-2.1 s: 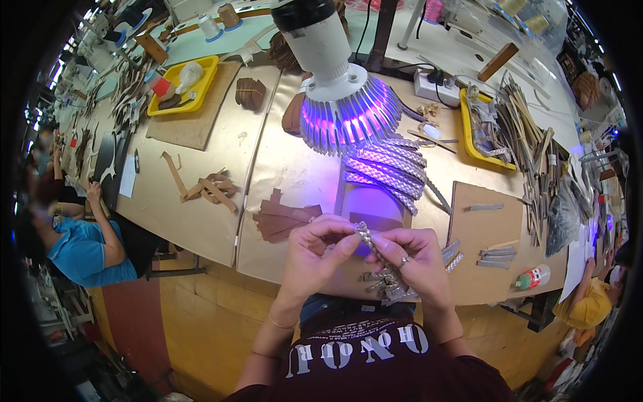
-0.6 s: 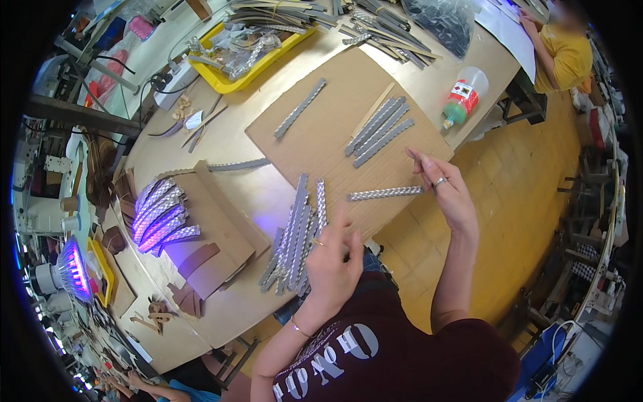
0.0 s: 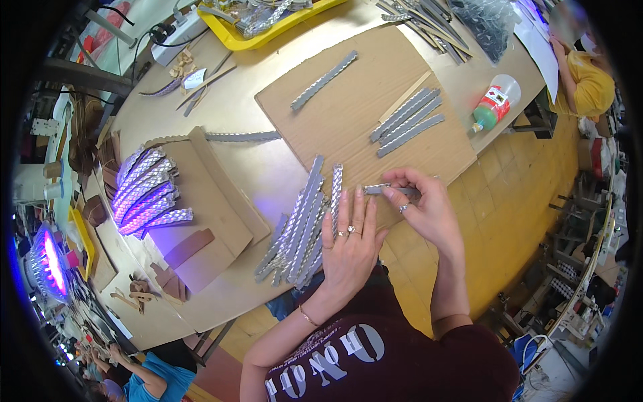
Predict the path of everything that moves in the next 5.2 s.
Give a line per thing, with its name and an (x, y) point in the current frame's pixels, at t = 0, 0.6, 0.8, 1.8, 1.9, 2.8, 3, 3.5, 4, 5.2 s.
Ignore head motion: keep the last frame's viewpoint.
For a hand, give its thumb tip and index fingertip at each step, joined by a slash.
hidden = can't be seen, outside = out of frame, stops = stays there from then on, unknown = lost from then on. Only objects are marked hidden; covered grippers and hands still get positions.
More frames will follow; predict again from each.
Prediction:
silver braided strip: (382, 189) (381, 191) (381, 190) (388, 189) (388, 189) (400, 186) stops
right hand: (387, 191)/(388, 177) (385, 189)/(395, 168) (383, 189)/(396, 168) (398, 187)/(410, 190) (397, 187)/(410, 189) (417, 182)/(425, 188) (415, 180)/(425, 187) (434, 176)/(433, 183) stops

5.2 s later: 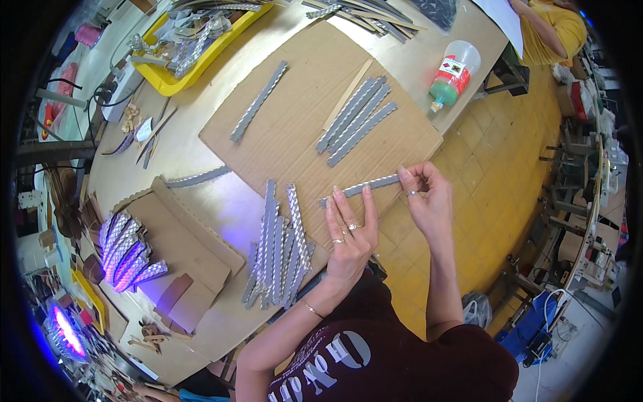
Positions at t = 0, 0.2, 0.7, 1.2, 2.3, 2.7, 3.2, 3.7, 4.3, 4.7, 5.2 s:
silver braided strip: (365, 186) (365, 186) (365, 185) (365, 179) (183, 277) (166, 281) (180, 289) stops
left hand: (378, 213)/(362, 185) (357, 212)/(362, 186) (359, 210)/(360, 184) (374, 208)/(364, 180) (192, 305)/(179, 296) (172, 285)/(165, 279) (178, 297)/(166, 275) stops
right hand: (401, 169)/(406, 178) (398, 169)/(406, 176) (402, 165)/(418, 169) (401, 164)/(416, 157) (176, 287)/(182, 272) (159, 286)/(164, 272) (178, 293)/(170, 277) (178, 295)/(170, 282) (181, 299)/(168, 283) (179, 297)/(166, 279) (172, 294)/(164, 275)

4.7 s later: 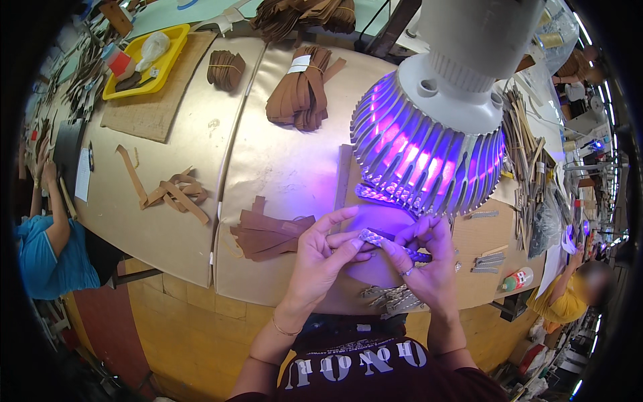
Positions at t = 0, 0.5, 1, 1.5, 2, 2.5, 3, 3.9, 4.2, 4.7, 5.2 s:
silver braided strip: (393, 247) (390, 244) (399, 248) (402, 243) (385, 241) (373, 241) (365, 243) (378, 244) (394, 213) (401, 192) (401, 192)
left hand: (357, 240)/(355, 207) (352, 239)/(349, 208) (360, 261)/(368, 236) (352, 260)/(375, 245) (350, 259)/(365, 243) (344, 260)/(362, 243) (346, 273)/(359, 248) (390, 306)/(363, 238) (375, 287)/(344, 258) (343, 298)/(349, 292) (367, 289)/(369, 276)
right hand: (384, 247)/(413, 232) (382, 239)/(412, 228) (382, 238)/(405, 226) (420, 247)/(428, 255) (413, 250)/(414, 259) (399, 248)/(399, 256) (404, 240)/(394, 252) (394, 240)/(396, 242) (437, 224)/(434, 227) (427, 260)/(433, 255) (419, 286)/(422, 279)

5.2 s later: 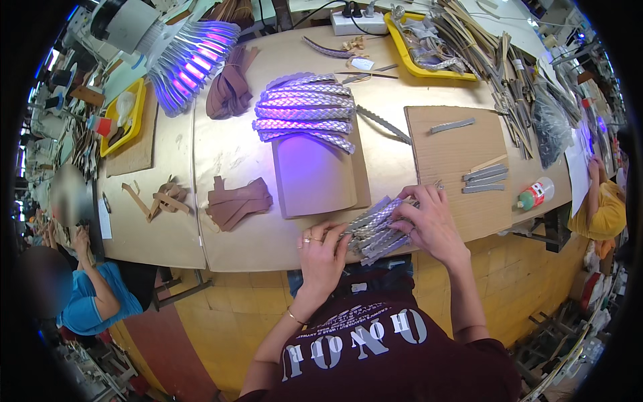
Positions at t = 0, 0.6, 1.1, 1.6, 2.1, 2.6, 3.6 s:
brown flat strip: hidden hidden hidden hidden (251, 198) (210, 194) (318, 173)
left hand: (347, 239)/(342, 224) (264, 210)/(257, 201) (260, 219)/(259, 206) (257, 208)/(255, 196) (251, 197)/(251, 191) (190, 197)/(198, 190) (296, 176)/(293, 170)
right hand: (398, 223)/(399, 214) (378, 218)/(383, 206) (271, 236)/(266, 223) (283, 241)/(284, 229) (283, 243)/(284, 233) (263, 255)/(267, 237) (349, 166)/(353, 156)

